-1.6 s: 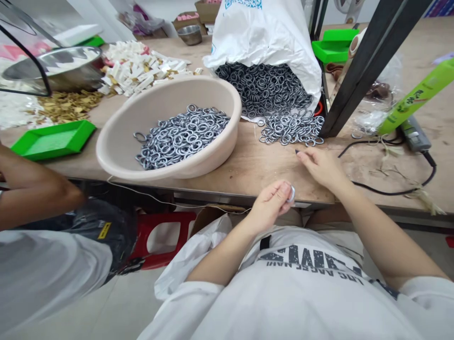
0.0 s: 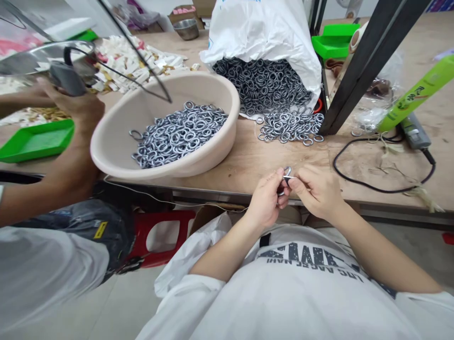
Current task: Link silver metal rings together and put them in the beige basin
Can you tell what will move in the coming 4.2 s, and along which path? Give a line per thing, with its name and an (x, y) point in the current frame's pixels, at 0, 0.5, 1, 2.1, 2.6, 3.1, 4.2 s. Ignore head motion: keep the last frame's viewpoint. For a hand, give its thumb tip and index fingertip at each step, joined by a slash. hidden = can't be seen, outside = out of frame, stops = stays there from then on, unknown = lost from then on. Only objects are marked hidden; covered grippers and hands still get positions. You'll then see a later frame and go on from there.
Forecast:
small knife with pale handle: (289, 178) (313, 143) (303, 167) (291, 183) (309, 144) (316, 146) (290, 179)
bunch of silver rings: (284, 178) (281, 183) (281, 182) (284, 182) (289, 188) (271, 184) (284, 182)
left hand: (285, 167)/(284, 185) (284, 173)/(289, 183) (280, 163)/(285, 174) (288, 168)/(285, 185) (294, 175)/(290, 194) (276, 162)/(283, 169) (286, 169)/(285, 190)
right hand: (290, 182)/(297, 191) (307, 147)/(313, 141) (292, 166)/(295, 177) (291, 185)/(296, 194) (307, 146)/(310, 155) (303, 147)/(305, 157) (291, 175)/(298, 189)

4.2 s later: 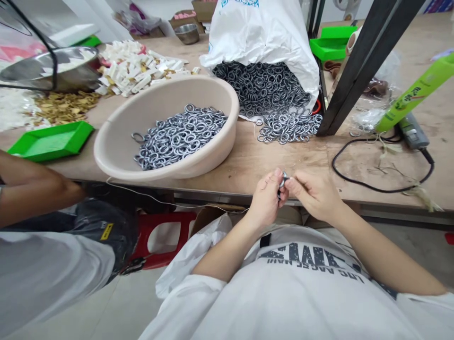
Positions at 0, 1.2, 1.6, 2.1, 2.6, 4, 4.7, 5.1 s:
small knife with pale handle: (289, 179) (294, 175) (291, 173) (284, 180) (290, 146) (286, 182) (301, 139) (296, 138)
bunch of silver rings: (282, 182) (280, 177) (279, 184) (278, 181) (275, 186) (278, 182) (175, 138) hidden
silver ring: hidden (280, 147) (280, 147) (280, 147) (280, 147) (281, 174) hidden hidden
left hand: (284, 170)/(284, 190) (274, 164)/(281, 180) (278, 166)/(279, 185) (276, 165)/(278, 185) (275, 173)/(274, 192) (277, 166)/(280, 183) (195, 130)/(196, 133) (274, 124)/(274, 120)
right hand: (289, 176)/(296, 189) (277, 183)/(282, 171) (281, 171)/(282, 174) (282, 185)/(293, 194) (282, 150)/(289, 156) (284, 189)/(294, 192) (291, 143)/(298, 139) (292, 140)/(295, 135)

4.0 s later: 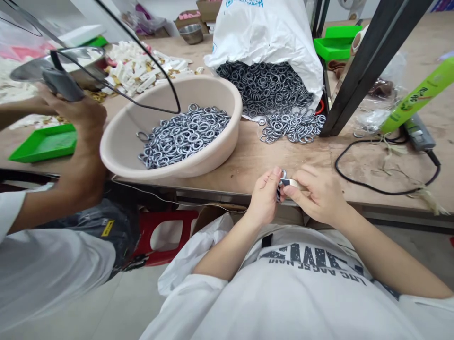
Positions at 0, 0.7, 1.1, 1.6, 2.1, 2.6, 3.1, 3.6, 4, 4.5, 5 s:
small knife with pale handle: (289, 182) (305, 139) (300, 138) (304, 134) (306, 133) (309, 131) (305, 134) (304, 142) (310, 159) (314, 168) (299, 184)
bunch of silver rings: (281, 182) (179, 137) hidden hidden hidden hidden hidden hidden hidden hidden hidden
bunch of silver rings: hidden hidden hidden hidden (292, 135) (298, 130) (295, 130) (296, 141) (294, 161) (293, 177) (296, 178)
left hand: (280, 167)/(282, 183) (199, 129)/(200, 133) (278, 124)/(278, 120) (286, 138)/(287, 135) (294, 131)/(291, 132) (298, 130)/(294, 132) (295, 125)/(292, 137) (299, 134)/(293, 154) (294, 151)/(294, 171) (291, 167)/(292, 185) (293, 170)/(292, 186)
right hand: (286, 189)/(297, 193) (294, 143)/(301, 140) (295, 140)/(298, 135) (299, 134)/(301, 131) (297, 132)/(297, 137) (300, 129)/(297, 132) (293, 136)/(295, 133) (291, 149)/(295, 146) (297, 161)/(297, 152) (302, 172)/(299, 172) (298, 189)/(306, 197)

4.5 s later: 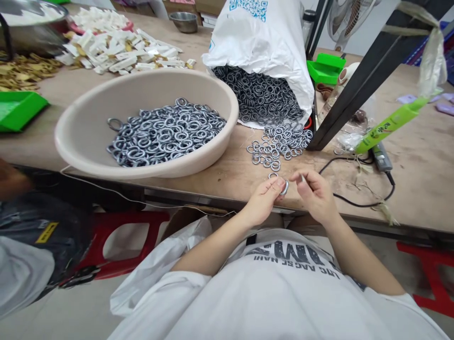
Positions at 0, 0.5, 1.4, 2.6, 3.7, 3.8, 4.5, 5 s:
small knife with pale handle: (304, 181) (289, 195) (277, 178) (280, 192) (291, 185) (293, 184) (291, 169) (288, 171)
bunch of silver rings: (284, 188) (288, 189) (261, 185) (277, 188) (277, 181) (279, 183) (287, 205) (263, 181)
left hand: (284, 179)/(282, 195) (286, 182)/(283, 197) (261, 179)/(266, 178) (277, 179)/(273, 195) (277, 176)/(276, 186) (278, 177)/(276, 190) (284, 188)/(276, 206) (266, 175)/(270, 174)
right hand: (294, 185)/(290, 184) (288, 199)/(294, 208) (277, 180)/(275, 176) (278, 198)/(286, 206) (278, 187)/(281, 183) (279, 188)/(281, 178) (287, 173)/(290, 185) (276, 170)/(276, 178)

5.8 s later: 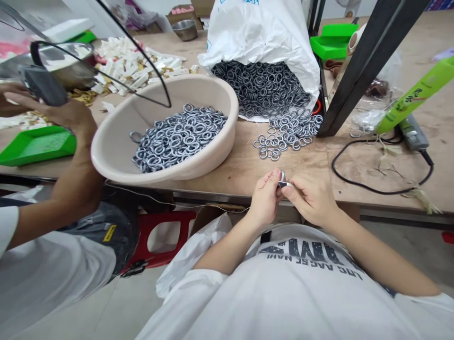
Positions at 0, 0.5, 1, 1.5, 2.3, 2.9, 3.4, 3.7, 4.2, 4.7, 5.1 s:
small knife with pale handle: (285, 184) (271, 179) (276, 153) (289, 154) (288, 183) (280, 163) (275, 164) (286, 168) (288, 176) (290, 165) (271, 151)
bunch of silver rings: (282, 179) (266, 177) (257, 182) (259, 186) (280, 182) (261, 190) (248, 183) (270, 176) (276, 183) (284, 195) (256, 186)
left hand: (282, 168)/(279, 185) (268, 168)/(265, 182) (257, 171)/(255, 187) (262, 165)/(263, 173) (280, 169)/(280, 185) (263, 178)/(266, 191) (251, 163)/(253, 169) (268, 169)/(270, 172) (276, 172)/(278, 190) (280, 179)/(279, 198) (256, 170)/(262, 172)
right hand: (284, 190)/(293, 199) (270, 176)/(285, 188) (261, 161)/(268, 166) (279, 158)/(288, 164) (287, 187)/(291, 193) (275, 167)/(278, 164) (276, 167)/(275, 160) (273, 167)/(273, 175) (284, 179)/(285, 186) (288, 169)/(296, 182) (272, 154)/(275, 151)

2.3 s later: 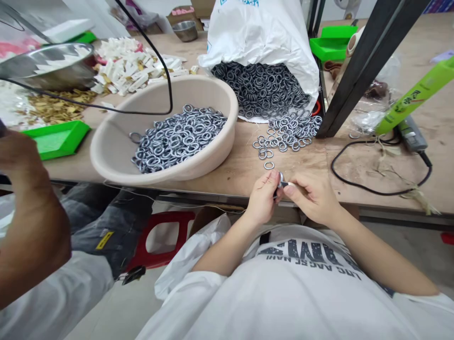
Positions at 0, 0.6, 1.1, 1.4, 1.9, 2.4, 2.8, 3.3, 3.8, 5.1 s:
small knife with pale handle: (287, 184) (279, 164) (274, 165) (285, 169) (287, 177) (289, 166) (270, 152) (296, 163) (297, 171) (266, 156)
bunch of silver rings: (279, 183) (260, 190) (247, 184) (269, 177) (275, 184) (283, 196) (255, 187) (266, 182) (276, 186) hidden
left hand: (279, 170)/(279, 186) (262, 178)/(265, 191) (250, 164)/(252, 170) (267, 170)/(269, 173) (275, 173)/(277, 191) (279, 180)/(278, 199) (255, 171)/(261, 172) (283, 174)/(283, 184) (281, 175)/(280, 190) (187, 120)/(182, 112)
right hand: (286, 188)/(290, 194) (274, 167)/(277, 165) (275, 168)/(275, 160) (272, 168)/(273, 176) (283, 180)/(284, 186) (287, 170)/(295, 183) (271, 155)/(275, 152) (281, 167)/(285, 171) (292, 175)/(292, 184) (263, 163)/(264, 156)

